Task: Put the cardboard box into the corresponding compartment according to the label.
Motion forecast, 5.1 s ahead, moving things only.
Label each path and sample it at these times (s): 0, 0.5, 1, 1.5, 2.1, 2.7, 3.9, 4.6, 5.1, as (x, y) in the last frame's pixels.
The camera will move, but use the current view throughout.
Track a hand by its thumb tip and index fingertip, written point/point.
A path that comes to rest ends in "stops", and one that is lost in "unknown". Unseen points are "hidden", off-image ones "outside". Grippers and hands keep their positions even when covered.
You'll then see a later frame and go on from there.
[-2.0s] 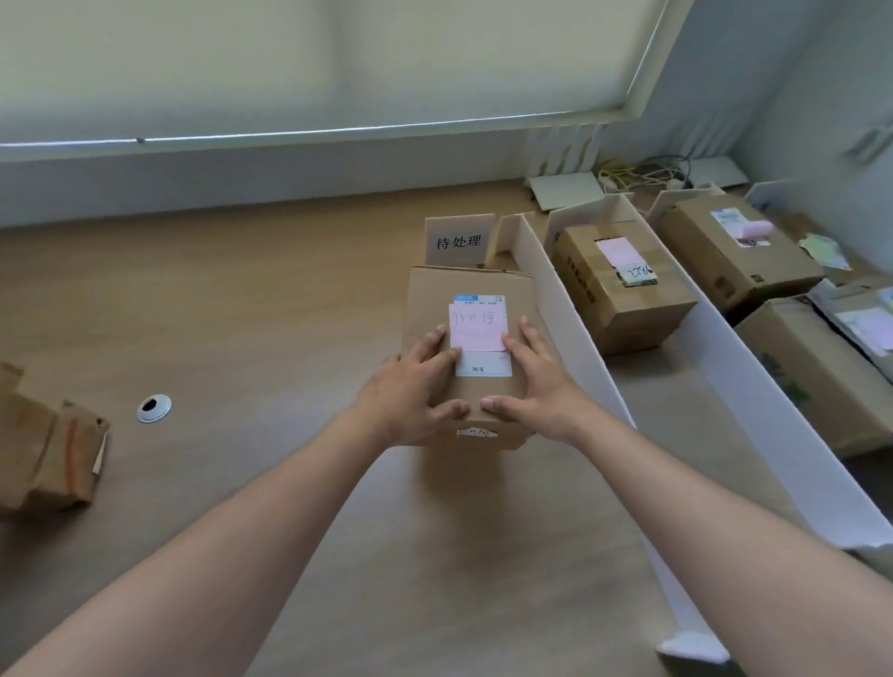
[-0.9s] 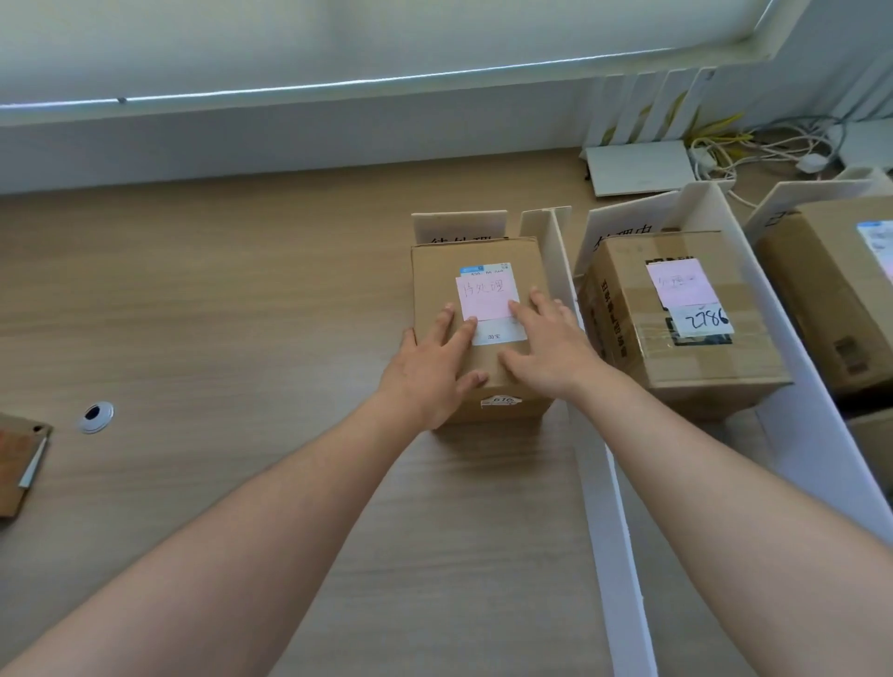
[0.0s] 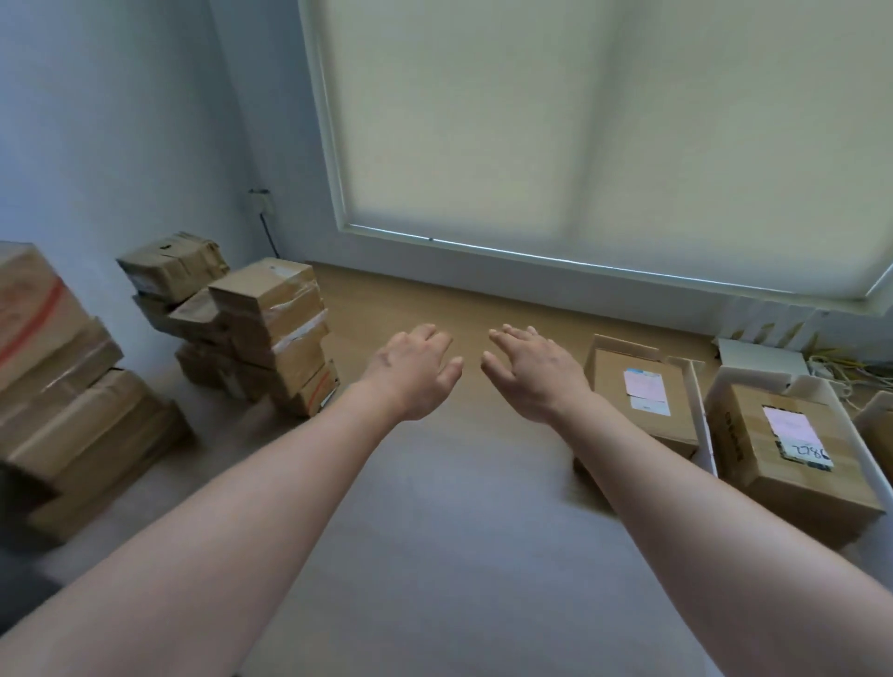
red-printed cardboard box with green note: (31, 307) (31, 307) (31, 307) (31, 307) (38, 328) outside outside (56, 245) (191, 371)
left hand: (460, 356)/(446, 335) (36, 362)/(62, 322) outside outside outside outside outside outside outside
right hand: (484, 353)/(492, 329) (78, 354)/(136, 325) outside outside outside outside outside outside outside/(32, 362)

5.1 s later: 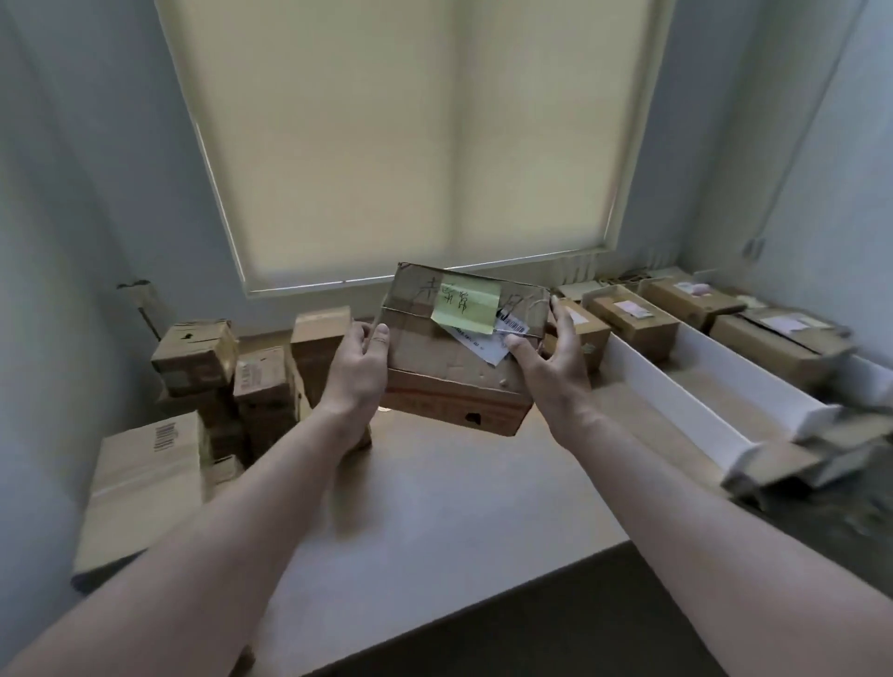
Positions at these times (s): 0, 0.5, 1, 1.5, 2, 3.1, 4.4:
red-printed cardboard box with green note: (458, 348) (776, 376) outside outside outside (784, 262) (876, 233)
left hand: (383, 324)/(393, 342) (697, 358)/(707, 335) outside outside outside (781, 267)/(761, 259) (835, 232)/(809, 230)
right hand: (509, 333)/(547, 294) (869, 366)/outside outside outside outside (791, 262)/(783, 257) (837, 231)/(814, 226)

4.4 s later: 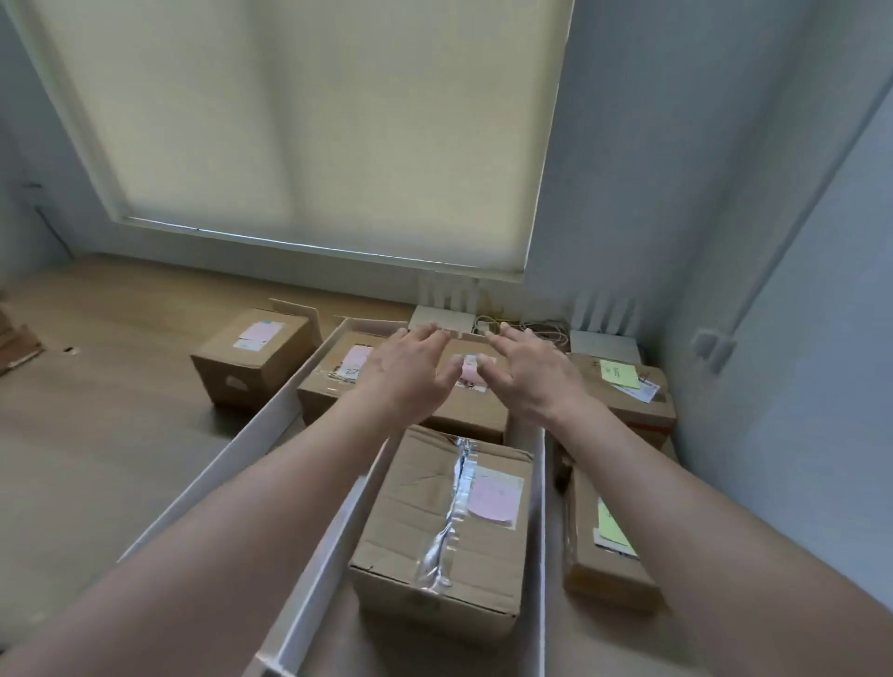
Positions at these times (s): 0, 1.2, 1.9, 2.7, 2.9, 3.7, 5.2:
left hand: (462, 353)/(450, 329) outside outside outside outside outside outside
right hand: (479, 353)/(486, 326) outside outside outside outside outside outside

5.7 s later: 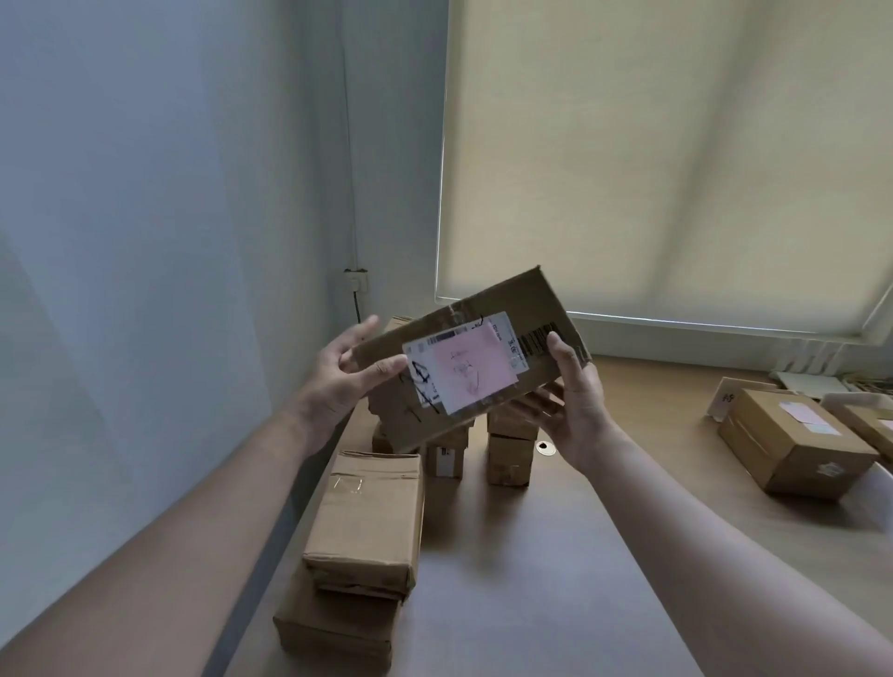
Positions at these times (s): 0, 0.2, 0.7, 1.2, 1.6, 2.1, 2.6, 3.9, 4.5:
long cardboard box with barcode and pink note: (469, 360) (477, 304) (475, 321) (635, 373) outside outside outside outside outside
left hand: (408, 363)/(381, 318) (423, 363)/(395, 341) (433, 298)/(441, 305) (621, 398)/(588, 354) (889, 498)/(847, 433) outside outside outside outside
right hand: (543, 340)/(545, 351) (542, 326)/(535, 345) (528, 366)/(557, 344) (677, 419)/(674, 420) outside outside outside outside outside

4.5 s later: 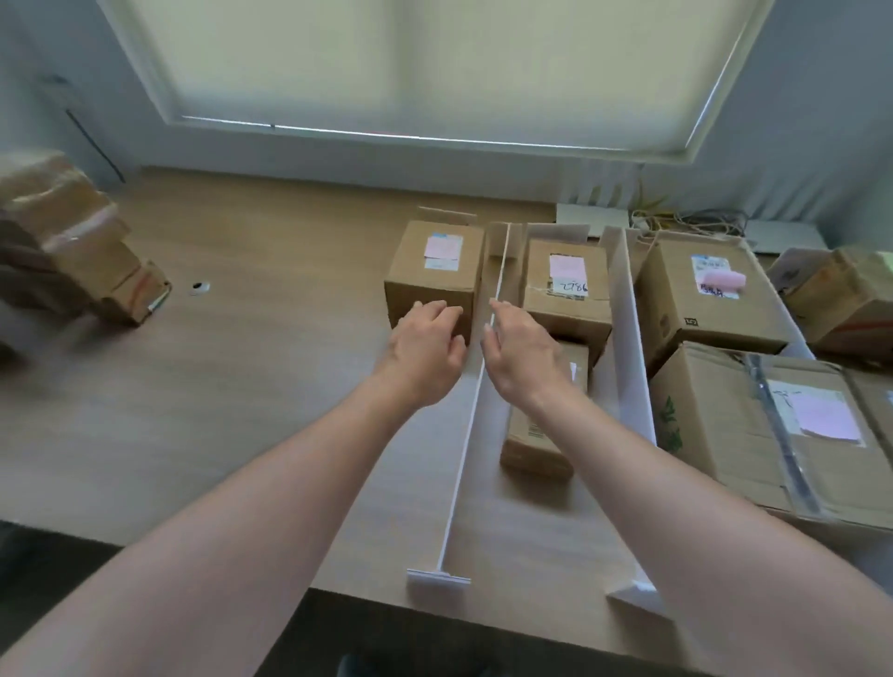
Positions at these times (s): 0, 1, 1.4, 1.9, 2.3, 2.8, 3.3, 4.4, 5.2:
left hand: (456, 337)/(455, 311) outside outside outside outside outside outside outside outside
right hand: (489, 325)/(495, 299) outside outside outside outside outside outside outside outside

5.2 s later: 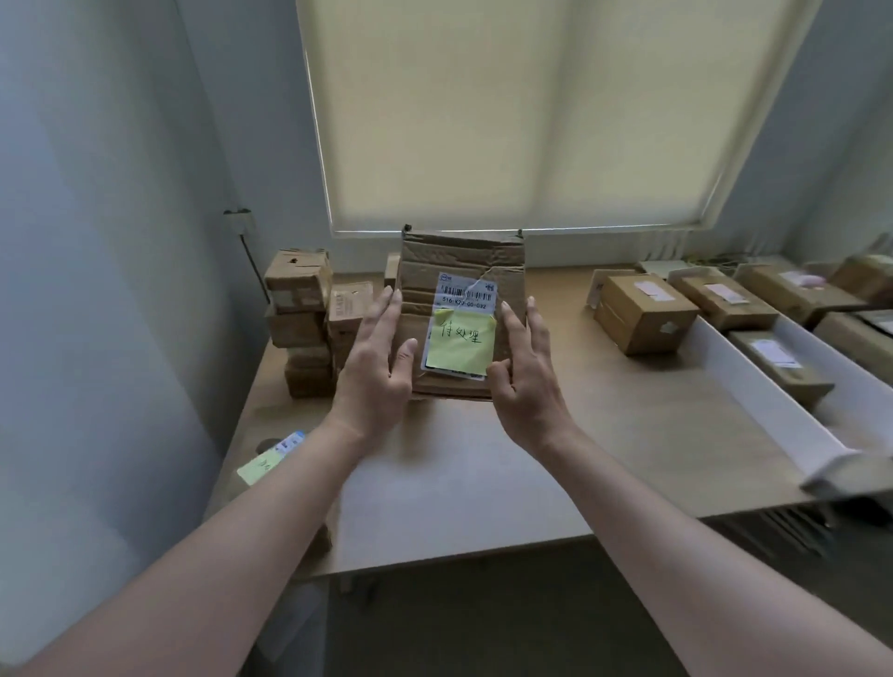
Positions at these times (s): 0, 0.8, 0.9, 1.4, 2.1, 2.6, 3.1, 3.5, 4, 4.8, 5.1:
creased cardboard box with green note: (459, 315) (806, 379) (807, 378) (744, 368) (700, 361) (696, 353) (697, 353) (697, 353) (697, 353) hidden hidden
left hand: (411, 339)/(396, 292) (806, 402)/(783, 357) (810, 400)/(784, 359) (743, 375)/(722, 354) (701, 367)/(685, 353) (700, 359)/(683, 349) (699, 348)/(679, 339) (685, 324)/(653, 323) (597, 396)/(556, 385) (333, 467)/(306, 455) (287, 467)/(271, 457)
right hand: (499, 362)/(504, 303) (884, 407)/(888, 360) (880, 404)/(884, 360) (785, 378)/(784, 353) (730, 369)/(727, 350) (722, 363)/(717, 344) (716, 346)/(704, 335) (696, 323)/(676, 310) (625, 371)/(594, 343) (365, 423)/(351, 401) (323, 436)/(317, 414)

